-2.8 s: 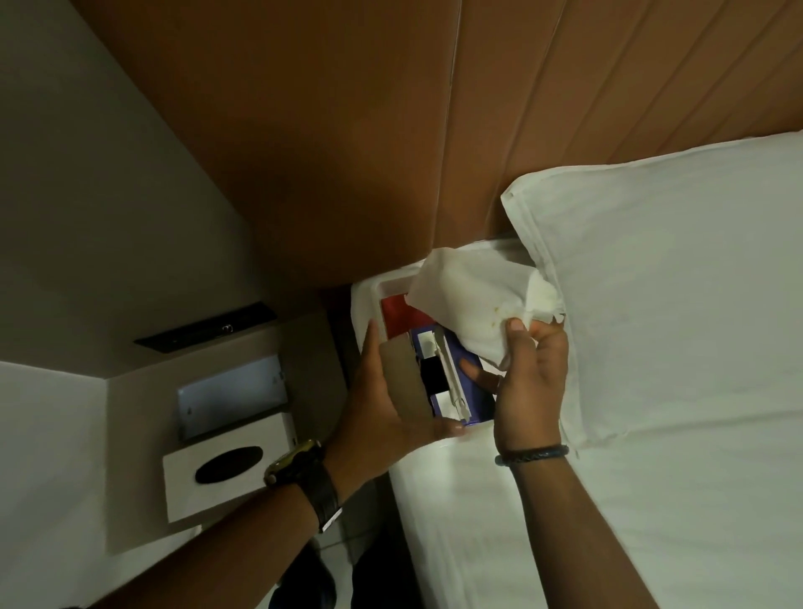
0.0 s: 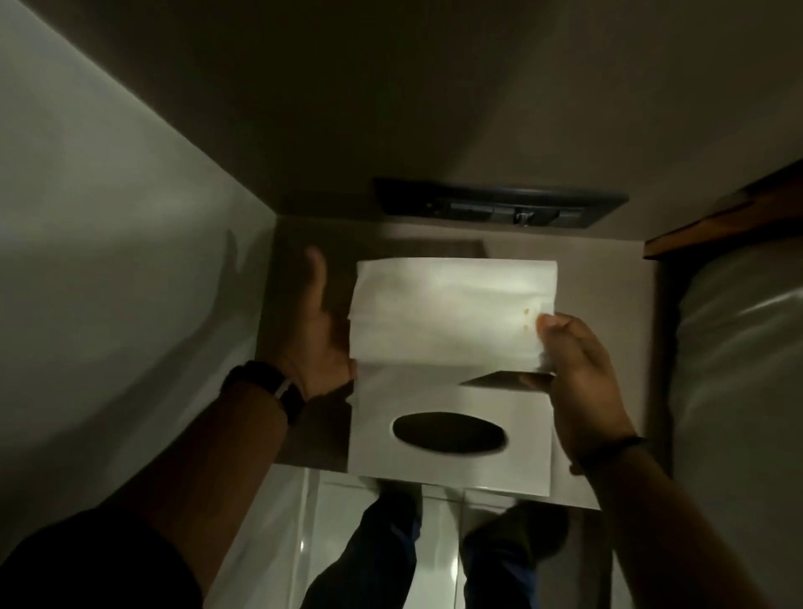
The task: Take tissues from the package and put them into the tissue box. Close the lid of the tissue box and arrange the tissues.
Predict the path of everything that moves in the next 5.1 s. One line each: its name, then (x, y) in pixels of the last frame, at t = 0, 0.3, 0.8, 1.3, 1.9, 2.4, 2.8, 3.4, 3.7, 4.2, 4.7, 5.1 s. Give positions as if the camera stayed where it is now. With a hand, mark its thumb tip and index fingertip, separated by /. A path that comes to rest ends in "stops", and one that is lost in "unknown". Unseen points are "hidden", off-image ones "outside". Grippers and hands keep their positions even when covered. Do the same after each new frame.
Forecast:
stack of white tissues: (452, 314) (465, 302) (466, 305) (462, 320) stops
white tissue box lid with oval slot: (449, 431) (449, 431) (449, 431) (449, 431) (449, 431) (449, 431) (449, 419) (459, 310) stops
left hand: (315, 254)/(395, 278) (412, 279)/(416, 281) (407, 282)/(410, 295) (418, 316)/(386, 274) (441, 359)/(423, 277) (375, 360)/(337, 337) (402, 414)/(359, 392) (404, 305)/(371, 292) (406, 314)/(379, 295) (408, 312)/(387, 296) (408, 299)/(385, 292) (411, 306)/(360, 281)
right hand: (543, 318)/(522, 319) (533, 312)/(525, 326) (538, 310)/(523, 317) (526, 321)/(528, 321) (477, 332)/(497, 284) (549, 389)/(548, 395) (495, 417)/(537, 413) (509, 299)/(540, 301) (511, 313)/(549, 315) (522, 305)/(546, 322) (526, 293)/(546, 315) (521, 303)/(563, 306)

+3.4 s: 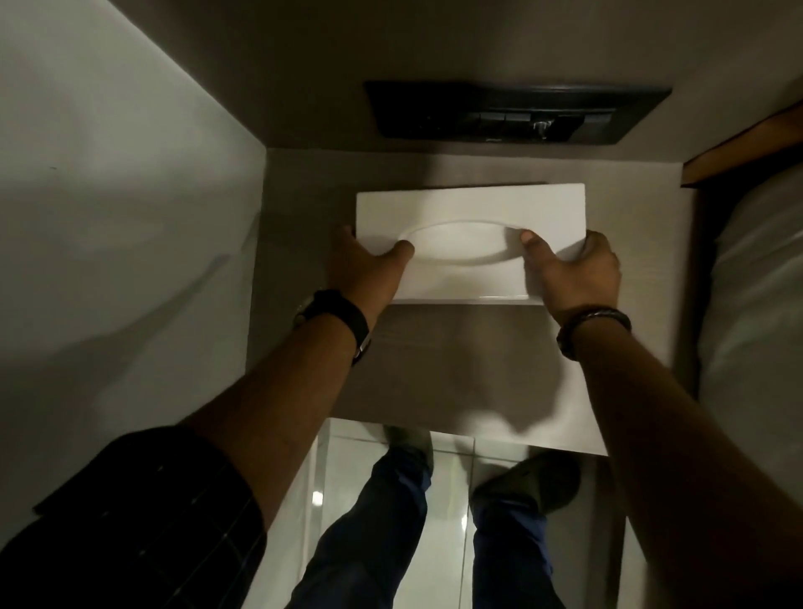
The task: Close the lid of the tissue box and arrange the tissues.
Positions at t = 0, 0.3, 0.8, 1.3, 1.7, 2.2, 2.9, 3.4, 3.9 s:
stack of white tissues: (464, 245) (464, 245) (464, 245) (464, 245) (464, 245) (464, 245) (433, 226) (432, 244) (444, 242)
left hand: (407, 241)/(371, 228) (410, 250)/(380, 233) (412, 249)/(389, 235) (412, 234)/(387, 230) (415, 242)/(360, 219) (439, 299)/(386, 198) (437, 307)/(385, 200) stops
right hand: (526, 229)/(561, 234) (529, 246)/(571, 250) (541, 238)/(567, 260) (546, 222)/(568, 251) (540, 235)/(587, 241) (545, 225)/(616, 197) (421, 252)/(441, 252) (456, 230)/(459, 227) (485, 222)/(513, 198)

